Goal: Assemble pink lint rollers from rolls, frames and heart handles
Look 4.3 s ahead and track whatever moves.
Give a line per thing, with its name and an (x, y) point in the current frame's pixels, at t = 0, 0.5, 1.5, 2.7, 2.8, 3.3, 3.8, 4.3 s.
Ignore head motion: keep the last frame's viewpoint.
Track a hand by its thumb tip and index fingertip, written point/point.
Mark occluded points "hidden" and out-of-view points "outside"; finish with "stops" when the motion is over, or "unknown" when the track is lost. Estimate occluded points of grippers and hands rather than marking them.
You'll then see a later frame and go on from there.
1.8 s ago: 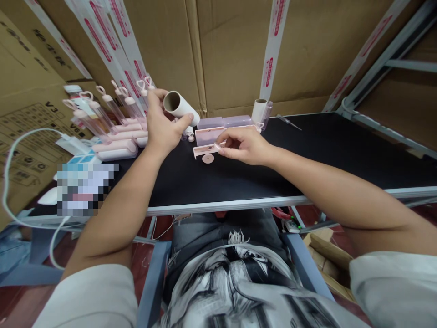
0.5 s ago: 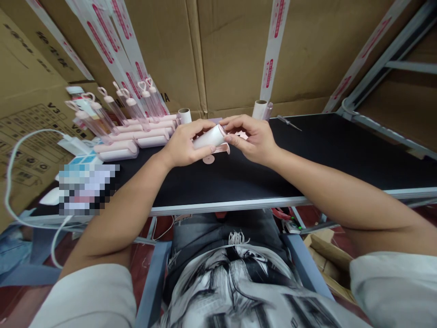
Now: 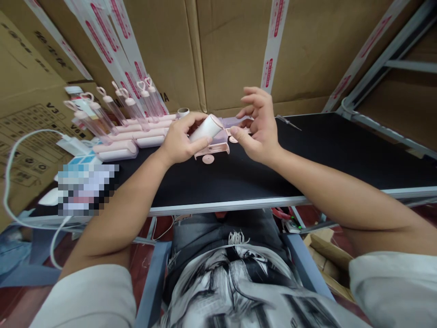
white lint roll: (205, 131) (199, 130) (193, 130) (206, 125) (208, 129) (211, 126) (207, 120) (197, 113)
round pink end cap: (208, 159) (208, 159) (210, 164) (227, 123) (226, 123) (226, 116) (219, 105) (201, 94)
left hand: (211, 141)/(210, 121) (209, 133)/(204, 108) (196, 115)/(183, 106) (195, 123)/(197, 120) (203, 130)/(203, 128) (216, 138)/(207, 135) (212, 132)/(202, 129) (210, 127)/(197, 119)
right hand: (231, 135)/(237, 103) (221, 150)/(217, 136) (213, 172)/(214, 169) (225, 133)/(229, 127) (226, 131)/(229, 127) (231, 130)/(238, 100) (228, 130)/(226, 121) (226, 157)/(226, 155)

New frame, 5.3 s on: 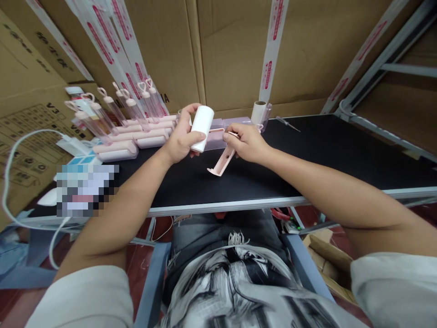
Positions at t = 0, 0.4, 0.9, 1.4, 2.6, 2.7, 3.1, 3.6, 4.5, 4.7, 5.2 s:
white lint roll: (201, 128) (212, 139) (216, 145) (214, 145) (219, 146) (219, 145) (220, 145) (219, 143) (202, 135) stops
pink roller frame: (223, 159) (222, 157) (226, 158) (225, 155) (230, 151) (229, 147) (232, 149) (229, 148) (212, 139) (214, 140) (215, 142)
left hand: (210, 134)/(200, 109) (221, 142)/(213, 122) (225, 151)/(220, 127) (221, 155)/(217, 129) (222, 159)/(221, 127) (221, 159)/(219, 122) unknown
right hand: (221, 136)/(226, 142) (229, 125)/(228, 138) (227, 125)/(231, 137) (228, 126)/(220, 132) (230, 122)/(222, 129) (234, 120)/(223, 124) (235, 113)/(218, 124) (235, 112)/(226, 125) (230, 157)/(230, 154) (226, 159)/(224, 155) (227, 156)/(224, 155)

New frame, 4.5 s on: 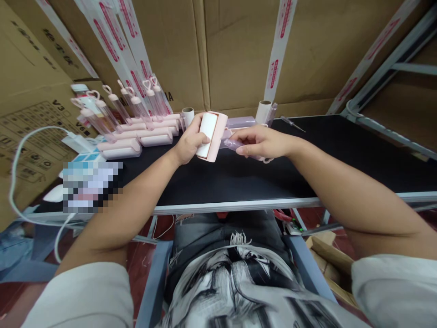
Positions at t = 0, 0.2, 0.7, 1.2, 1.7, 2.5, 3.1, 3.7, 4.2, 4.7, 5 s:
white lint roll: (206, 134) (207, 135) (208, 137) (210, 138) (210, 139) (210, 131) (235, 97) (221, 117) stops
pink roller frame: (217, 138) (218, 139) (219, 141) (219, 144) (220, 143) (221, 137) (243, 109) (231, 124) stops
translucent handle with heart loop: (240, 149) (241, 151) (242, 152) (241, 154) (240, 154) (239, 148) (253, 132) (245, 142) stops
translucent purple roller cover: hidden hidden hidden hidden hidden hidden (216, 140) (202, 103) (211, 107) (212, 109) (213, 110)
left hand: (207, 142)/(212, 118) (208, 142)/(213, 119) (210, 144)/(215, 120) (219, 150)/(216, 122) (221, 150)/(216, 122) (215, 140)/(208, 111) (210, 152)/(213, 133) (188, 111)/(185, 107) (202, 120)/(197, 110) (203, 128)/(202, 107) (204, 133)/(201, 107)
right hand: (234, 156)/(235, 153) (231, 158)/(229, 154) (231, 155)/(229, 154) (228, 156)/(231, 156) (225, 155)/(233, 160) (224, 151)/(232, 153) (240, 124)/(241, 129) (230, 139)/(236, 143) (229, 136)/(234, 142) (229, 138)/(235, 143) (227, 139)/(239, 143)

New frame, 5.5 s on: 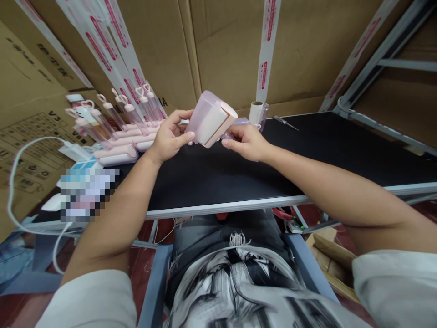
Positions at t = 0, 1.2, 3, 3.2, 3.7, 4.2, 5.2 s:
white lint roll: (212, 123) (204, 120) (314, 112) (313, 110) stops
pink roller frame: (221, 129) (210, 123) (314, 107) stops
translucent handle with heart loop: (236, 141) (233, 137) (337, 81) (335, 78) (327, 80) (332, 82) (332, 82)
translucent purple roller cover: (204, 116) (202, 117) (314, 114) stops
left hand: (196, 138)/(195, 116) (193, 124)/(192, 118) (226, 160)/(225, 156) (226, 160)/(225, 157) (222, 155)/(224, 152) (176, 118)/(169, 109) (178, 127)/(178, 126)
right hand: (219, 144)/(230, 145) (230, 125)/(226, 125) (325, 103)/(331, 103) (324, 100)/(328, 101) (324, 101)/(339, 90) unknown

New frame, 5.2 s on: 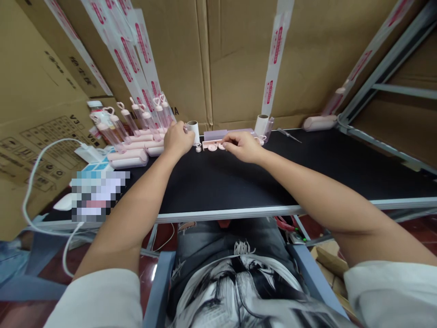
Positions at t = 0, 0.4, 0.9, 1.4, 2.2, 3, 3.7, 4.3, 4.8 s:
translucent purple handle tube: (186, 130) (195, 143) (198, 147) (205, 152) (206, 142) (207, 140) (208, 153) (214, 163) (213, 162)
pink heart loop cap: (199, 148) (205, 143) (216, 134) (224, 135) (213, 157) (214, 154) (221, 153) (220, 163) (219, 163)
left hand: (189, 134)/(188, 134) (196, 149)/(198, 145) (212, 140)/(208, 135) (227, 142)/(215, 146) (192, 104)/(204, 122) (212, 122)/(203, 128) (211, 156)/(207, 156) (219, 165)/(209, 168) (216, 166)/(209, 168)
right hand: (223, 145)/(222, 148) (219, 151)/(219, 154) (215, 149)/(214, 133) (218, 140)/(221, 140) (213, 164)/(219, 163) (207, 158)/(213, 162) (218, 158)/(224, 159) (219, 170)/(230, 167) (219, 166)/(229, 169)

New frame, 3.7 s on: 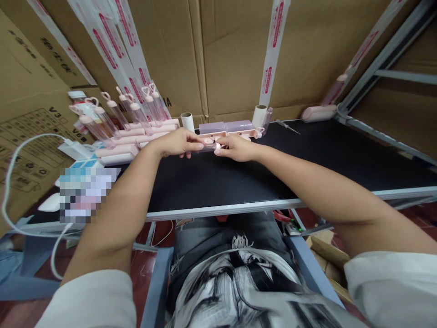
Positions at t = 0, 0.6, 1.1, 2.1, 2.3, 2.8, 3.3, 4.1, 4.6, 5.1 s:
translucent purple handle tube: (203, 148) (210, 157) (209, 157) hidden hidden hidden (213, 147) (211, 152) (207, 155) (207, 155)
pink heart loop cap: (217, 147) (217, 158) (215, 157) (216, 157) (217, 156) (217, 157) (227, 148) (225, 152) stops
left hand: (206, 150)/(202, 150) (215, 160)/(204, 163) (212, 161)/(205, 163) (212, 160)/(206, 163) (213, 160)/(207, 161) (214, 160)/(209, 158) (213, 152)/(212, 149) (214, 157)/(213, 154) (211, 142)/(211, 138) (209, 147)/(207, 149)
right hand: (214, 153)/(220, 153) (215, 165)/(227, 162) (215, 161)/(225, 163) (214, 161)/(222, 164) (215, 160)/(223, 164) (212, 159)/(224, 164) (215, 142)/(226, 153) (220, 150)/(228, 153) (216, 145)/(218, 143) (210, 152)/(211, 138)

